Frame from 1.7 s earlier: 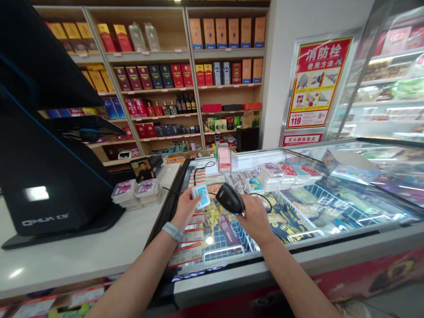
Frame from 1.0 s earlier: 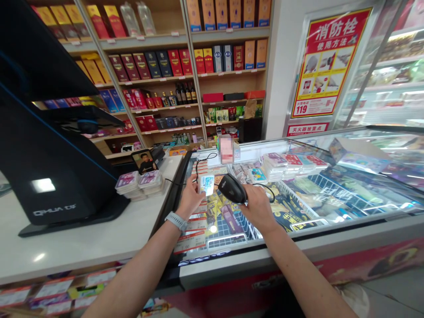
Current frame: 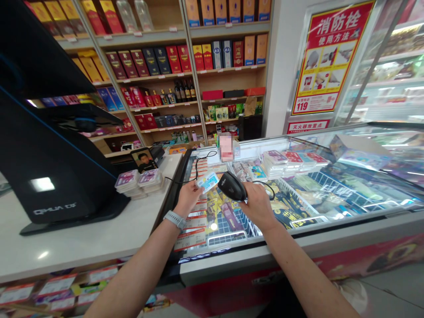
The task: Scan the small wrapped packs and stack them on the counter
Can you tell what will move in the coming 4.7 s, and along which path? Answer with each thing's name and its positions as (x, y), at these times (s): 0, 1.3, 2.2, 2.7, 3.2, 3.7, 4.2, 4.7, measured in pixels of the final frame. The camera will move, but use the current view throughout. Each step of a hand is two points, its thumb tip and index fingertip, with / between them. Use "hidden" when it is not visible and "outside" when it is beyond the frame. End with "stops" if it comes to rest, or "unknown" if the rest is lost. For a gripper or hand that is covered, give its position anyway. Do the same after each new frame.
small blue wrapped pack: (209, 183) (203, 171) stops
left hand: (206, 189)/(203, 185) (203, 180)/(201, 177) stops

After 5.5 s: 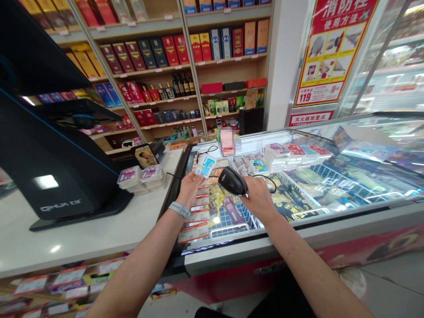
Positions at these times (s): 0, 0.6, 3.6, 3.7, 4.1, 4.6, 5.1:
small blue wrapped pack: (206, 166) (207, 167) hidden hidden (260, 163) stops
right hand: (244, 191)/(239, 183) (244, 191)/(239, 183) (244, 188)/(243, 175) (244, 188)/(243, 174) (242, 188)/(242, 180) stops

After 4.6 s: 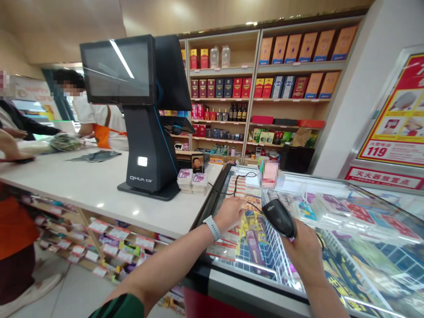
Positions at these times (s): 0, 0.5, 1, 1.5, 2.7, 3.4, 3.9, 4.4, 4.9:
small purple wrapped pack: (199, 178) (199, 178) (197, 178) (215, 181) (252, 199) (245, 201) (247, 197) (249, 195) (248, 192)
left hand: (244, 212)/(248, 209) (217, 195)/(220, 184) (199, 187)/(204, 179) (211, 187)/(215, 181) (254, 204)/(253, 199) (246, 200)/(248, 195) (250, 199)/(250, 193) (253, 208)/(252, 192) (251, 201)/(249, 194)

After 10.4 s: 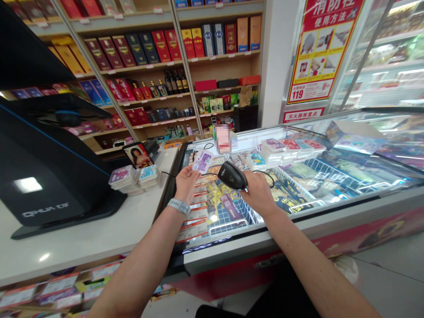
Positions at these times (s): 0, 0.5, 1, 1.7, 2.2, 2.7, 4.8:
small purple wrapped pack: (202, 162) (202, 162) (202, 162) (206, 163) (214, 164) hidden hidden
left hand: (200, 171)/(197, 167) (200, 171)/(196, 167) (200, 170)/(197, 167) (204, 172)/(200, 169) (213, 173)/(210, 170) (230, 168)/(225, 171) unknown

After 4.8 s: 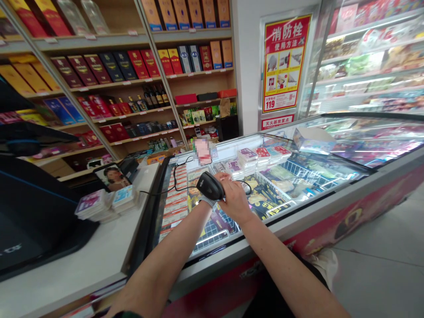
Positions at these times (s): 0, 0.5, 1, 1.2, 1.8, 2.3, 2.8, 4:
small blue wrapped pack: (124, 195) (124, 195) (124, 195) (124, 195) (124, 195) (120, 194) hidden (188, 180)

